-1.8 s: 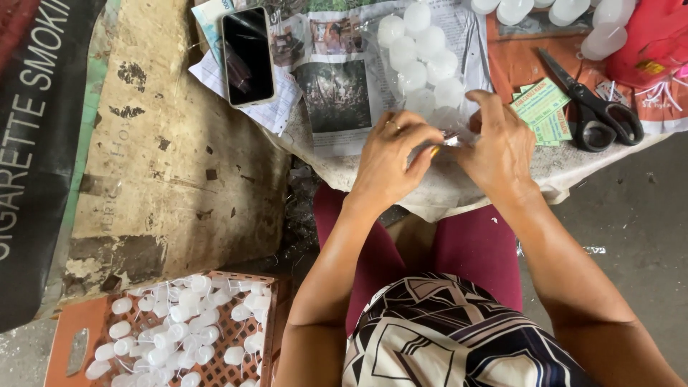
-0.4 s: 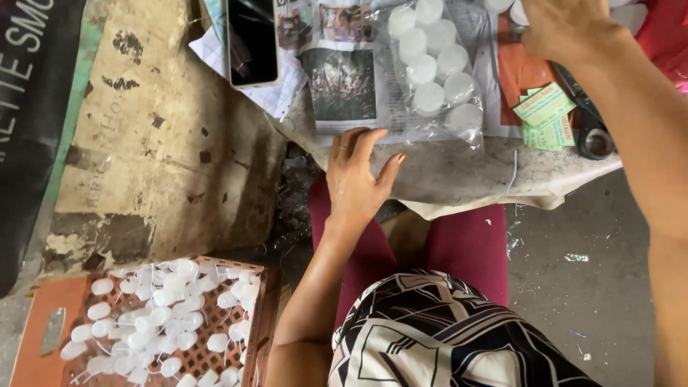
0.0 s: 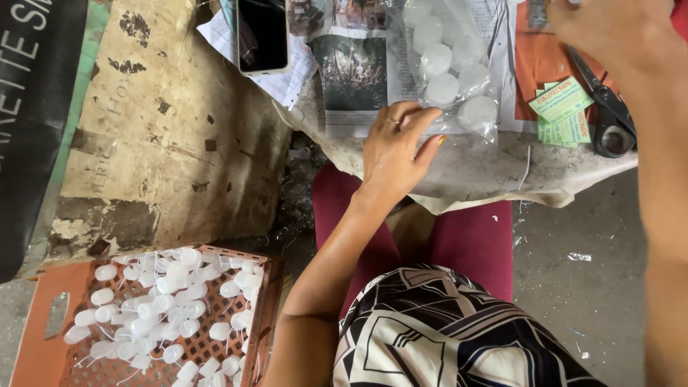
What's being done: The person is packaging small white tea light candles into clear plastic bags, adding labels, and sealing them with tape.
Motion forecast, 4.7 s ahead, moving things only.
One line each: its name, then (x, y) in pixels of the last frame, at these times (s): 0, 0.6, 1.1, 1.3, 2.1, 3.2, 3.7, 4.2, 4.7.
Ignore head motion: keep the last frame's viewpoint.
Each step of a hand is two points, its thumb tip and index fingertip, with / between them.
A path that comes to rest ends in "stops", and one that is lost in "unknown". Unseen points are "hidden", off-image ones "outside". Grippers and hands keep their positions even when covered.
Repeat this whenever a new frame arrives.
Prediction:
clear plastic bag of tea light candles: (448, 56) (448, 59) (447, 61) (449, 62) (448, 58) (426, 75) (427, 77) (432, 76) (422, 76)
white tea light candle: (511, 46) (451, 124) (444, 118) (444, 118) (454, 113) (472, 96) stops
left hand: (437, 136)/(436, 115) (440, 105)/(439, 110) (434, 147)/(449, 143) (439, 156)/(454, 150) (396, 68)/(413, 49) (354, 115)/(363, 94) (501, 57)/(524, 68) (519, 38)/(546, 26) (436, 107)/(432, 75)

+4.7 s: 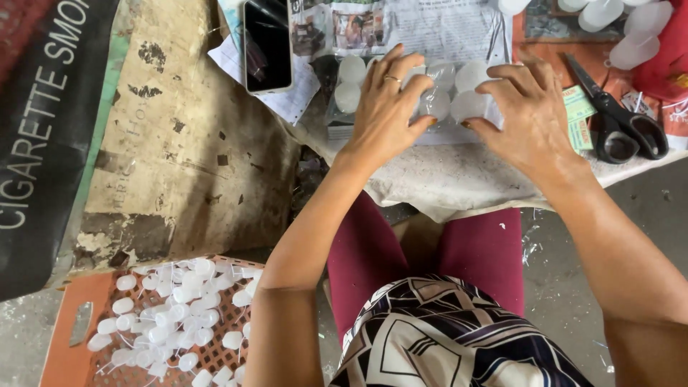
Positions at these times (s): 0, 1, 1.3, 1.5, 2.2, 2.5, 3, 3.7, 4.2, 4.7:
clear plastic bag of tea light candles: (417, 89) (408, 85) (409, 85) (410, 83) (409, 78) stops
white tea light candle: (468, 106) (468, 89) stops
left hand: (432, 117)/(426, 88) (336, 117)/(342, 113) (388, 123)/(402, 115) (389, 122)/(407, 116) (429, 108)/(430, 115) (438, 103)/(440, 109) (442, 106)/(448, 104) (437, 110)/(447, 101) (438, 103)/(446, 103) (449, 96)/(441, 101)
right hand: (468, 118)/(483, 90) (510, 107)/(522, 106) (508, 105)/(499, 123) (506, 100)/(494, 115) (480, 103)/(481, 113) (481, 100)/(480, 107) (581, 82)/(576, 77) outside (633, 78)/(636, 93) (469, 91)/(465, 104)

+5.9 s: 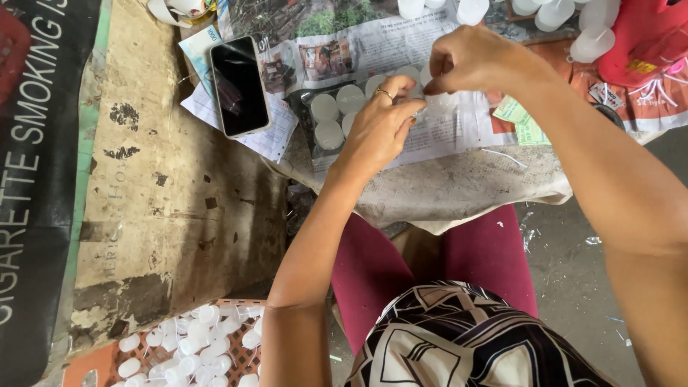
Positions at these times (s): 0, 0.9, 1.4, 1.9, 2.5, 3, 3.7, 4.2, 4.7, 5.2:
clear plastic bag of tea light candles: (378, 103) (390, 100) (390, 100) (389, 99) (386, 100) (386, 98) stops
left hand: (407, 116)/(420, 108) (381, 136)/(383, 119) (343, 155)/(344, 143) (376, 135)/(380, 127) (374, 128)/(372, 135) (376, 126)/(369, 131) (368, 136)/(360, 121) (324, 174)/(322, 172) (295, 189)/(292, 188) (343, 142)/(340, 133)
right hand: (428, 95)/(439, 84) outside (663, 83)/(687, 47) (560, 79)/(561, 73) (396, 126)/(398, 127) (395, 116)/(393, 93) (452, 49)/(455, 49) outside (678, 43)/outside unknown

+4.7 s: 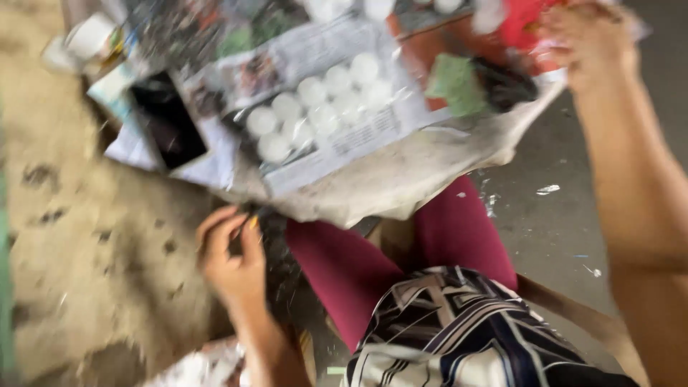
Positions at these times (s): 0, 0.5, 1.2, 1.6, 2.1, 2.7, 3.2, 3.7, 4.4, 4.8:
clear plastic bag of tea light candles: (319, 105) (320, 104) (326, 106) (326, 104) (325, 105) (320, 110) (321, 77) (309, 99) (321, 87) (324, 79)
left hand: (246, 217)/(244, 217) (286, 159)/(281, 151) (278, 152)/(275, 157) (265, 154)/(258, 154) (198, 166)/(199, 143) (377, 89)/(389, 88) (266, 6)/outside (285, 51)/(274, 42) (297, 49)/(284, 30) (270, 41)/(265, 33)

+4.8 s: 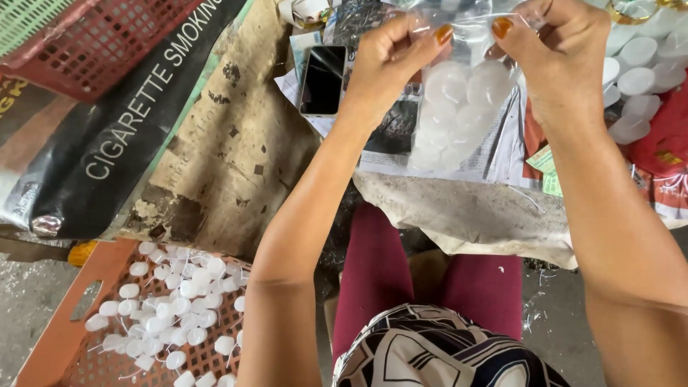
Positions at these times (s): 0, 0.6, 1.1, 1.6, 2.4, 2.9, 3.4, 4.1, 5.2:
clear plastic bag of tea light candles: (460, 95) (458, 99) (463, 99) (467, 104) (461, 108) (462, 111) (462, 123) (461, 120) (487, 89)
left hand: (443, 48)/(442, 42) (448, 29)/(446, 35) (440, 53)/(427, 52) (470, 72)/(465, 60) (471, 36)/(470, 40) (473, 45)/(476, 33) (474, 73)/(465, 76) (473, 92)/(475, 66) (485, 58)/(500, 49)
right hand: (496, 21)/(503, 36) (495, 56)/(501, 29) (484, 31)/(494, 42) (480, 20)/(492, 37) (497, 54)/(500, 57) (478, 50)/(484, 49) (491, 69)/(486, 61) (504, 58)/(483, 65) outside

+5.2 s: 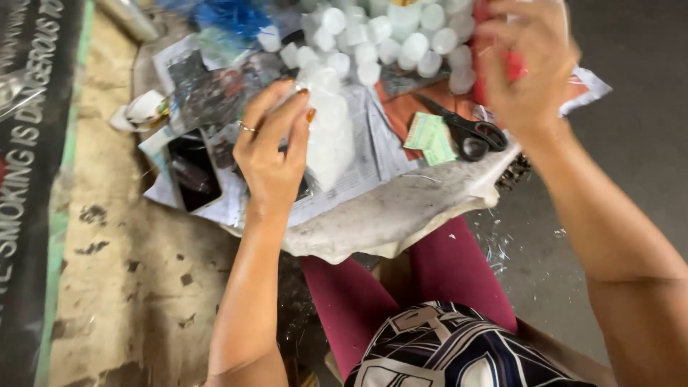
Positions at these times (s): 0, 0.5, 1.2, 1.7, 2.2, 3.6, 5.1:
clear plastic bag of tea light candles: (325, 127) (326, 120) (328, 117) (325, 111) (316, 104) (317, 118) (333, 110)
strip of clear tape: hidden hidden (422, 56) (317, 81) (319, 74) hidden hidden
left hand: (300, 110)/(306, 99) (315, 107)/(318, 99) (329, 109)/(330, 103) (314, 113)/(332, 101) (316, 110)/(316, 99) (303, 124)/(295, 104) (328, 128)/(332, 116)
right hand: (498, 48)/(477, 34) (527, 35)/(538, 30) (428, 73)/(428, 77) (315, 68)/(366, 72) (340, 75)/(330, 63) (532, 30)/(544, 37) (378, 54)/(393, 80)

